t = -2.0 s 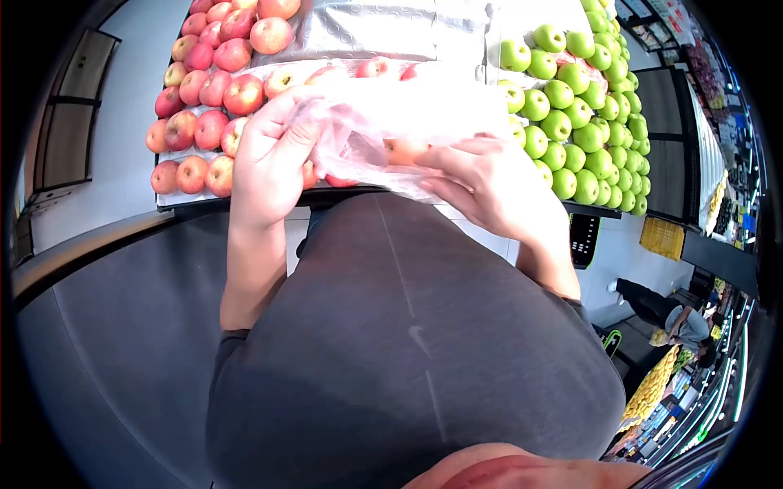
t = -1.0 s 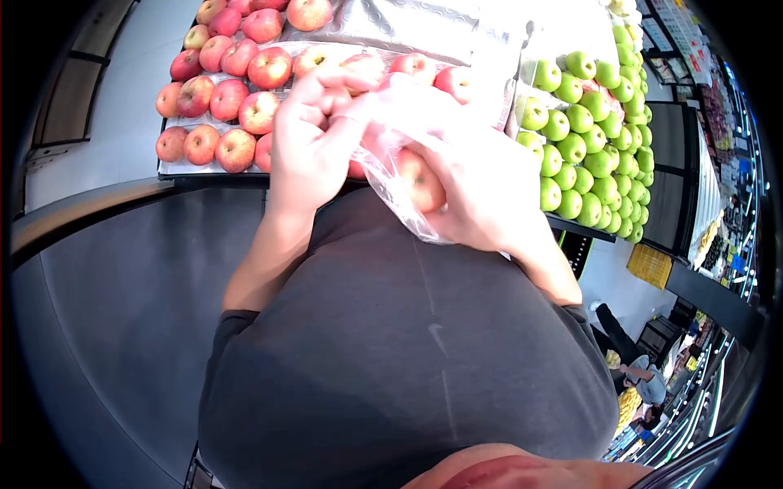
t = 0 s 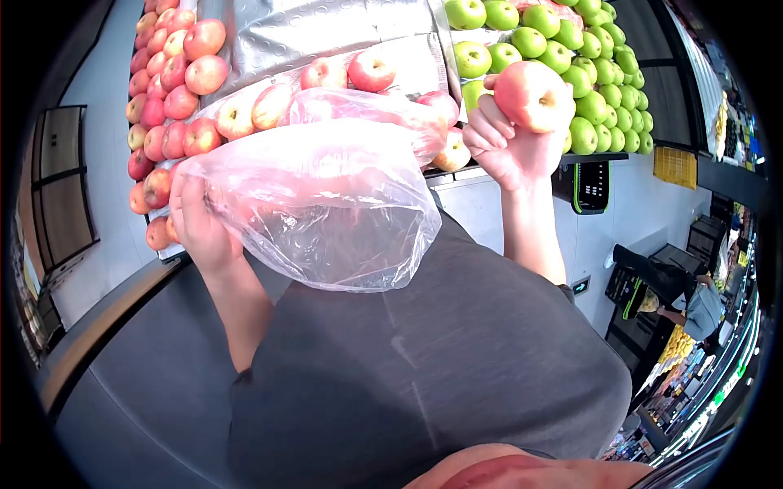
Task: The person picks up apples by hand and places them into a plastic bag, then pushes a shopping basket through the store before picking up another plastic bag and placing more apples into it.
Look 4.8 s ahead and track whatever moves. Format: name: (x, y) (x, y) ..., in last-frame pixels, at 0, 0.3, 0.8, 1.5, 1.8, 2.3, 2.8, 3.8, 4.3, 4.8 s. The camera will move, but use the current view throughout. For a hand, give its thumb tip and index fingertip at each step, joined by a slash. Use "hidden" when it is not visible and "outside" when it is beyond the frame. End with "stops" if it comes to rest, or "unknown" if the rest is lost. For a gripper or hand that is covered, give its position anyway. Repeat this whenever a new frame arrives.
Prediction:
clear plastic bag: (324, 196) (345, 174) (360, 164) (347, 170) (335, 189) (339, 176) (335, 172) (309, 144) (311, 137) (342, 155)
red-yellow apple: (532, 95) (498, 81) (424, 70) stops
red-yellow apple: hidden hidden hidden hidden hidden hidden hidden hidden (331, 151) (222, 171)
left hand: (189, 169)/(206, 150) (227, 157)/(235, 139) (255, 160)/(261, 148) (258, 153)/(264, 142) (263, 168)/(260, 145) (287, 173)/(288, 159) (319, 180)/(291, 155) (294, 173)/(290, 174) (350, 172)/(319, 116) (242, 209)/(199, 140)
right hand: (563, 86)/(491, 83) (538, 71)/(473, 77) (423, 87)/(436, 48) (443, 140)/(425, 138) (344, 139)/(341, 129) (357, 146)/(355, 134) (344, 148)/(325, 115) (346, 170)/(310, 114) (326, 166)/(302, 108) (366, 154)/(373, 156)

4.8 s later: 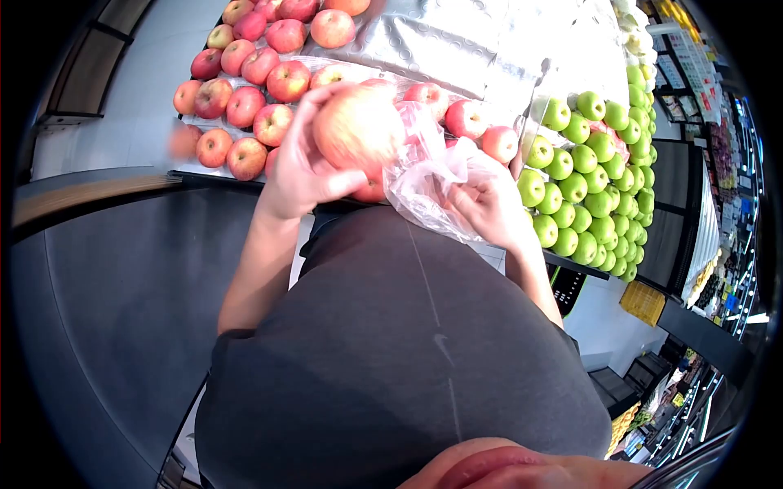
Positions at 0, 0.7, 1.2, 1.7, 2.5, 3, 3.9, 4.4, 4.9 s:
clear plastic bag: (431, 177) (418, 166) (428, 166) (477, 170) (431, 145) (385, 136) (351, 174) (363, 182) (413, 166)
red-yellow apple: (357, 127) (474, 61) (481, 71) stops
left hand: (366, 173)/(353, 84) (474, 80)/(484, 39) (480, 94)/(496, 55) (479, 185)/(483, 194) (444, 152)/(450, 132) (427, 134)/(419, 125) (368, 166)/(385, 145) (373, 161)/(392, 145) (387, 144)/(404, 128)
right hand: (452, 188)/(453, 192) (422, 203)/(431, 201) (432, 204)/(433, 204) (498, 154)/(479, 146) (464, 307)/(439, 242) (512, 168)/(528, 151) (428, 196)/(439, 145) (444, 185)/(444, 177) (512, 156)/(507, 151)

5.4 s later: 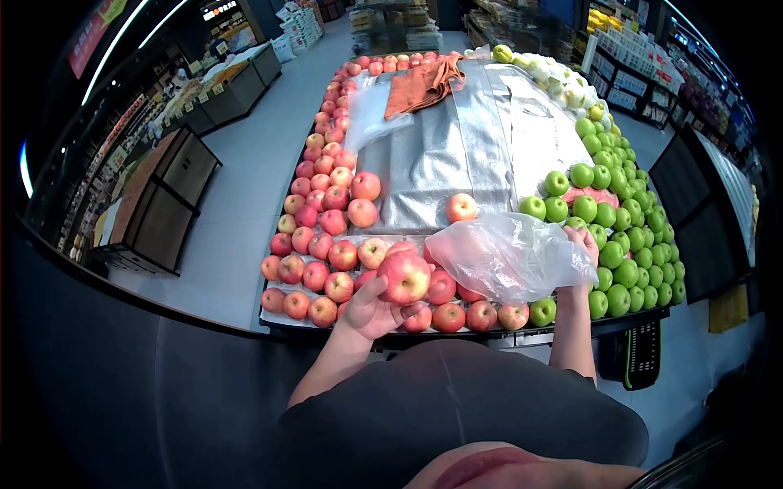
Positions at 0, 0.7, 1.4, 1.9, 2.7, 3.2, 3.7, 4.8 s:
clear plastic bag: (511, 257) (456, 319) (459, 303) (464, 296) (462, 282) (482, 227) (453, 246) (447, 229)
deep red apple: (404, 278) (436, 243) (437, 206) (437, 206) (443, 210) (443, 210) (443, 210) hidden
left hand: (380, 276)/(414, 259) (446, 265)/(425, 227) (439, 226)/(435, 194) (439, 226)/(425, 193) (414, 269)/(426, 240) (382, 252)/(377, 249) (372, 210)/(381, 217) (383, 157)/(392, 160)
right hand: (572, 226)/(574, 237) (450, 265)/(446, 244) (456, 264)/(448, 262) (482, 248)/(476, 252) (517, 261)/(516, 248) (550, 235)/(538, 229) (537, 244)/(541, 239) (522, 241)/(531, 215)

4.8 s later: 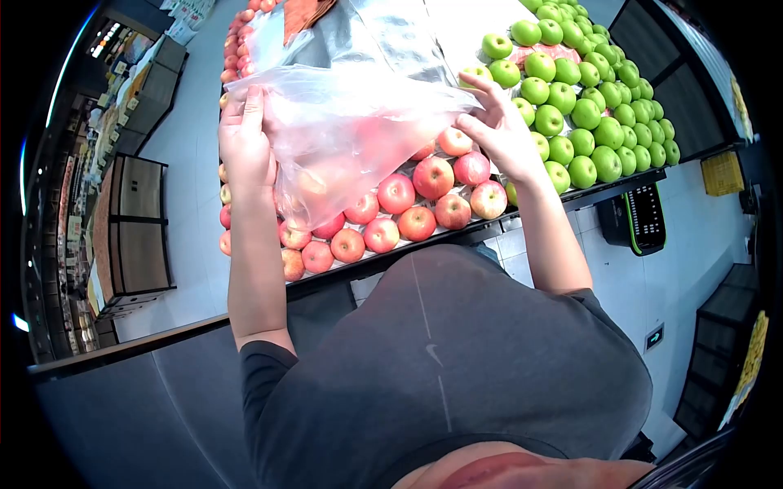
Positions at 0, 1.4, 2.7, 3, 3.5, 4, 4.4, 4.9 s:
clear plastic bag: (355, 134) (362, 144) (518, 100) (544, 114) (575, 263) (661, 368) (701, 353) (726, 292)
left hand: (251, 91)/(263, 88) (364, 129)/(342, 100) (477, 94)/(478, 82) (454, 29)/(458, 38) (631, 258)/(685, 226) (693, 366)/(697, 356) (735, 349)/(736, 341) (754, 262)/(751, 260)
right hand: (457, 117)/(462, 83) (384, 77)/(403, 71) (560, 73)/(555, 61) (638, 191)/(600, 112) (616, 291)/(615, 283) (664, 365)/(663, 365) (679, 361)/(678, 357) (703, 342)/(704, 340)

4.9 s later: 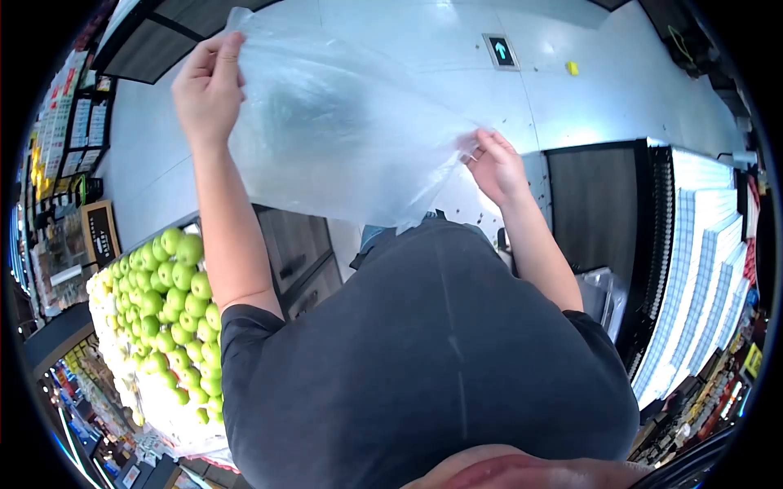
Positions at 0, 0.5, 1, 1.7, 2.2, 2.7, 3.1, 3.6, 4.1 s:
clear plastic bag: (343, 128) (383, 10) outside outside (240, 6) (225, 12) outside (294, 0) (329, 36)
black shopping basket with green handles: (312, 110) (312, 110) (312, 110) (303, 123) (310, 124) (282, 107) (287, 84) (300, 63) (304, 71)
left hand: (237, 37)/(244, 39) (296, 7)/(299, 13) (335, 91)/(340, 92) (284, 84)/(284, 96) (280, 97)/(284, 98) (261, 68)/(273, 67) (334, 44)/(338, 53) (365, 27)/(360, 42) (388, 35)/(365, 48)
right hand: (481, 134)/(475, 133) outside outside outside outside (220, 3)/(217, 3) (238, 9)/(239, 8) (291, 3)/(289, 14) (380, 32)/(371, 43)

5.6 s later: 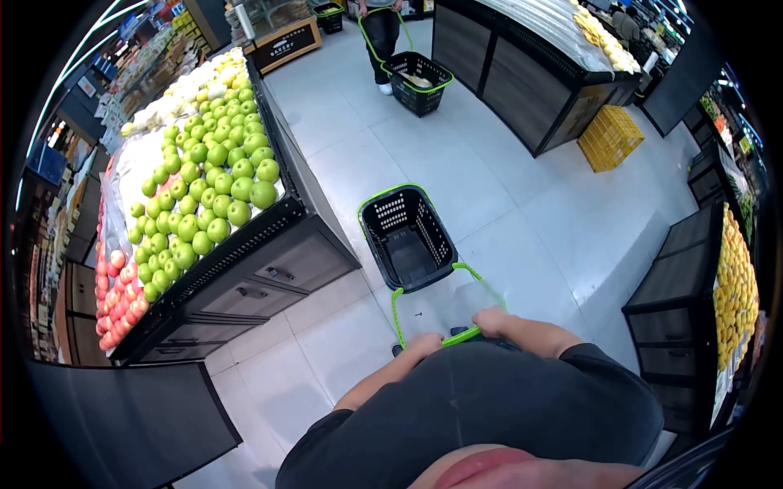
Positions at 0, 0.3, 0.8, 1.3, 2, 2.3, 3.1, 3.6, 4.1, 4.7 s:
clear plastic bag: (477, 301) (471, 290) (462, 221) (425, 167) (379, 118) (380, 78) (350, 59) (346, 47) (359, 21) (351, 10)
black shopping basket with green handles: (407, 238) (410, 218) (407, 160) (369, 123) (351, 82) (347, 60) (318, 47) (319, 37) (327, 22) (318, 20)
left hand: (446, 350)/(441, 345) (439, 339)/(431, 334) (419, 267)/(415, 269) (393, 208)/(388, 208) (356, 140)/(353, 142) (360, 96)/(354, 100) (330, 73)/(328, 79) (337, 57)/(333, 64) (356, 26)/(351, 35) (353, 15)/(355, 22)
right hand: (483, 329)/(481, 328) (473, 316)/(471, 314) (469, 248)/(464, 249) (436, 187)/(432, 186) (395, 131)/(394, 134) (392, 86)/(390, 88) (356, 63)/(357, 66) (358, 47)/(357, 50) (364, 23)/(362, 24) (356, 11)/(355, 12)

